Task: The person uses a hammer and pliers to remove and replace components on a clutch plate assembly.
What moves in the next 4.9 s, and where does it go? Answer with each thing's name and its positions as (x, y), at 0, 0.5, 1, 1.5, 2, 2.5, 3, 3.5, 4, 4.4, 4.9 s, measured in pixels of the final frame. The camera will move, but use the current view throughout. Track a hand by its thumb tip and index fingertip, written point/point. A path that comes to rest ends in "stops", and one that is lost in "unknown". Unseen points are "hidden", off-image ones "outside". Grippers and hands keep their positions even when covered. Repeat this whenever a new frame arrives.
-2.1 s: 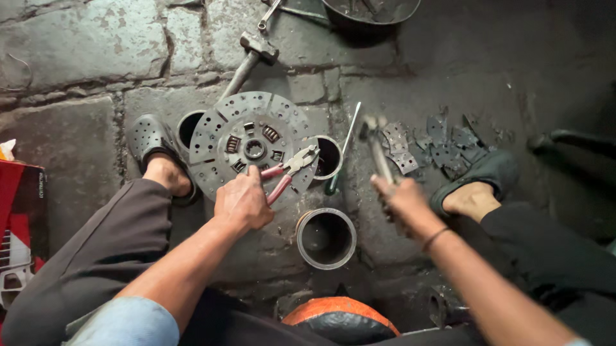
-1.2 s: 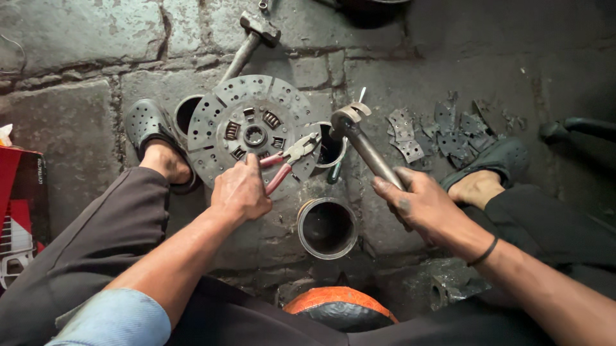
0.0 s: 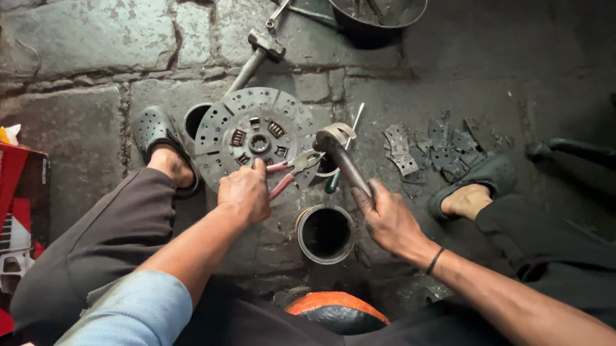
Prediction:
claw hammer: (346, 165) (347, 167) (503, 145) (410, 161) (352, 169) (399, 144) (494, 93) (381, 168) (349, 184) (397, 155) (508, 88)
right hand: (356, 193)/(367, 199) (355, 191)/(369, 198) (386, 197)/(389, 184) (404, 188)/(405, 209) (355, 194)/(368, 203) (392, 226)/(397, 221) (441, 166)/(449, 174) (375, 214)/(384, 220) (350, 212)/(366, 210) (405, 228)/(424, 202) (433, 167)/(448, 170)

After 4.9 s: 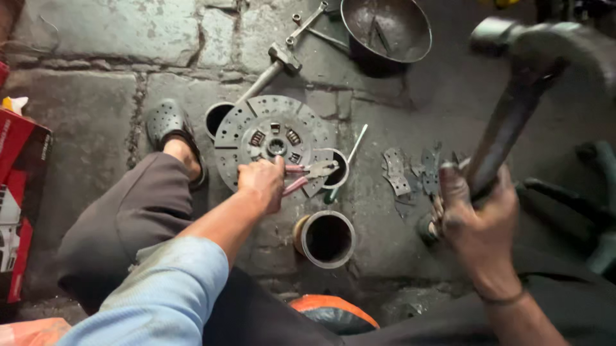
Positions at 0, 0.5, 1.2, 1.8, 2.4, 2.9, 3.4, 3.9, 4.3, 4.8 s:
claw hammer: (510, 111) (393, 151) (523, 109) (600, 162) (367, 176) (381, 186) (393, 196) (533, 208) (544, 174) (432, 160)
right hand: (440, 173)/(452, 177) (384, 198)/(392, 191) (468, 178)/(467, 205) (512, 196)/(514, 196) (360, 211)/(369, 217) (431, 189)/(429, 196) (372, 229)/(390, 248) (420, 207)/(435, 200) (455, 186)/(461, 189) (395, 205)/(404, 221)

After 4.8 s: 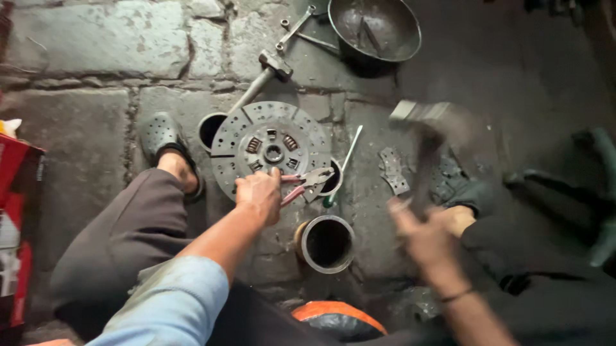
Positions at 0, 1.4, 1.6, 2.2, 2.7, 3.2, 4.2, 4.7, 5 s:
claw hammer: (427, 159) (450, 144) (429, 166) (398, 215) (390, 218) (397, 206) (410, 181) (408, 172) (426, 162)
red-handled pliers: (303, 183) (306, 181) (304, 180) (305, 187) (303, 174) (303, 181) (296, 130) (308, 137) (330, 176)
round metal clutch plate: (272, 154) (272, 154) (272, 154) (272, 154) (274, 150) (274, 153) (284, 123) (329, 139) (355, 197)
steel punch: hidden hidden hidden hidden hidden hidden (320, 104) (338, 94) (356, 131)
left hand: (269, 209)/(268, 176) (275, 207)/(273, 180) (275, 209)/(270, 178) (298, 205)/(272, 192) (290, 186)/(275, 163) (271, 201)/(272, 174) (279, 168)/(267, 142) (287, 199)/(303, 169) (299, 253)/(332, 209)
right hand: (393, 206)/(404, 222) (434, 191)/(446, 204) (422, 204)/(435, 208) (390, 233)/(400, 248) (382, 237)/(395, 251) (410, 201)/(414, 208) (392, 209)/(398, 226) (390, 193)/(391, 207) (411, 177)/(399, 176)

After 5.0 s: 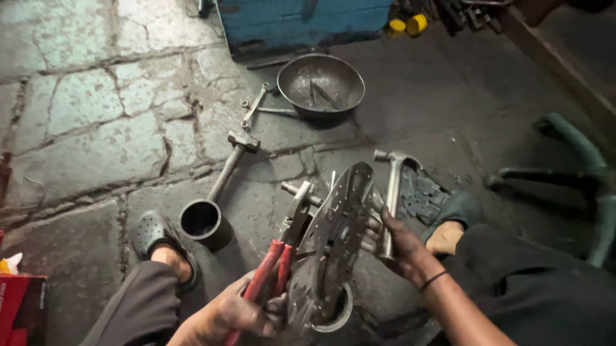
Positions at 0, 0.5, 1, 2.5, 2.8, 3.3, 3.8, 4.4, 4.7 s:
claw hammer: (393, 192) (403, 248) (388, 250) (376, 280) (338, 293) (337, 259) (311, 232) (321, 214) (348, 151)
red-handled pliers: (285, 242) (274, 270) (249, 263) hidden hidden hidden hidden hidden hidden
round metal clutch plate: (330, 245) (346, 291) (317, 278) (300, 286) (265, 271) (259, 272) (262, 269) (265, 268) (267, 268)
left hand: (264, 332)/(296, 273) (253, 307)/(276, 296) (235, 258)/(230, 252) (233, 266)/(238, 289) (215, 229)/(203, 243) (216, 226)/(208, 233) (218, 229)/(208, 240) (216, 239)/(211, 242) (220, 238)/(212, 242)
right hand: (383, 210)/(371, 212) (384, 257)/(376, 264) (370, 253)/(374, 264) (357, 293)/(352, 300) (318, 314)/(318, 318) (323, 286)/(330, 296) (316, 254)/(331, 255) (329, 242)/(346, 240) (332, 204)/(337, 199)

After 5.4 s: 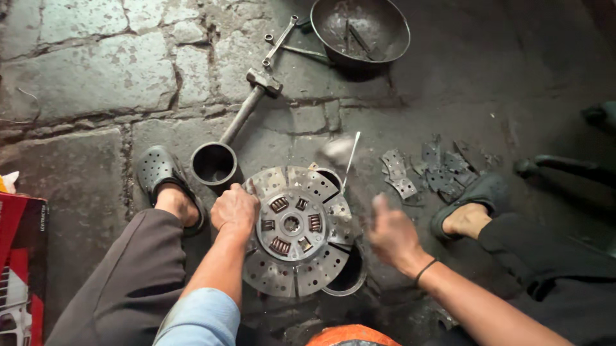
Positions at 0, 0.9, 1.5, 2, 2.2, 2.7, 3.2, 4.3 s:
claw hammer: (354, 178) (363, 237) (369, 281) (369, 281) (369, 281) (369, 281) (369, 281) (362, 215)
round metal clutch plate: (292, 228) (297, 222) (328, 193) (309, 201) (279, 211) (267, 251) (268, 260) (267, 263)
left hand: (245, 193)/(238, 194) (249, 172)/(236, 189) (185, 121)/(213, 170) (186, 134)/(201, 170) (170, 145)/(174, 169) (256, 163)/(243, 178) (303, 192)/(267, 195) (284, 192)/(245, 202)
right hand: (367, 203)/(375, 196) (349, 195)/(342, 202) (396, 191)/(388, 179) (362, 192)/(357, 197) (352, 219)/(328, 227) (304, 275)/(283, 309) (324, 293)/(341, 303) (362, 234)/(376, 235)

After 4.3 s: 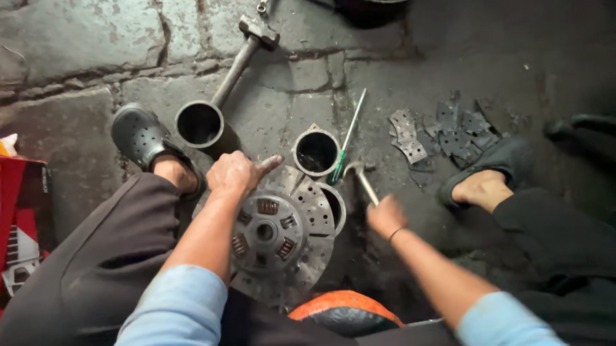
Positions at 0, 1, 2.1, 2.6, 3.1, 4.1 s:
claw hammer: (367, 186) (588, 235) (409, 200) (365, 207) stops
round metal clutch plate: (265, 233) (273, 233) (275, 236) (283, 237) (326, 205) (244, 234)
left hand: (281, 161)/(243, 172) (281, 162)/(246, 174) (282, 166)/(247, 179) (276, 154)/(241, 176) (269, 106)/(286, 120) (189, 165)/(197, 178)
right hand: (367, 206)/(382, 208) (407, 223)/(410, 208) (390, 216)/(398, 220) (336, 239)/(344, 232) (380, 235)/(388, 224) (328, 155)/(324, 147)

